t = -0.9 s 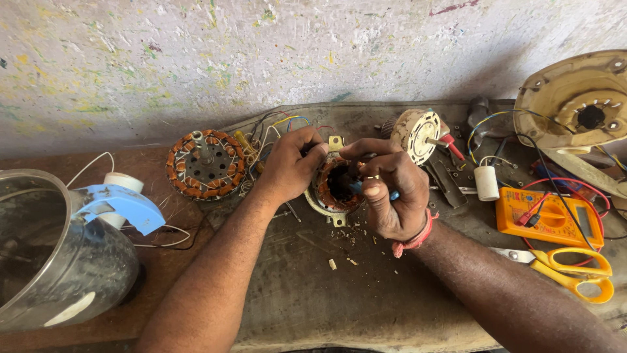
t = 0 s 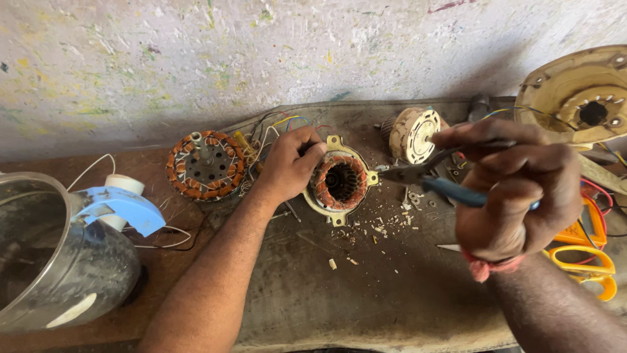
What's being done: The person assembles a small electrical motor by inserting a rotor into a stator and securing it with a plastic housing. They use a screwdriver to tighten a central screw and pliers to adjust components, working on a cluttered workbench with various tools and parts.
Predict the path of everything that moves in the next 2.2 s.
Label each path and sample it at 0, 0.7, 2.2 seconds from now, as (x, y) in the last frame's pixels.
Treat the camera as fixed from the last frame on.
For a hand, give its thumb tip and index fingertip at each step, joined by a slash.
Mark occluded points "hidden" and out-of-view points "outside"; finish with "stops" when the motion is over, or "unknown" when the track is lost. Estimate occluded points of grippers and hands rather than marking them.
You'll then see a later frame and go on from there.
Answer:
blue-handled pliers: (439, 176) (444, 178) (425, 258)
left hand: (324, 146)/(318, 151) (318, 142)/(314, 148) (301, 141)/(307, 134)
right hand: (527, 182)/(502, 155) (485, 156)/(460, 138) (400, 198)/(402, 188)

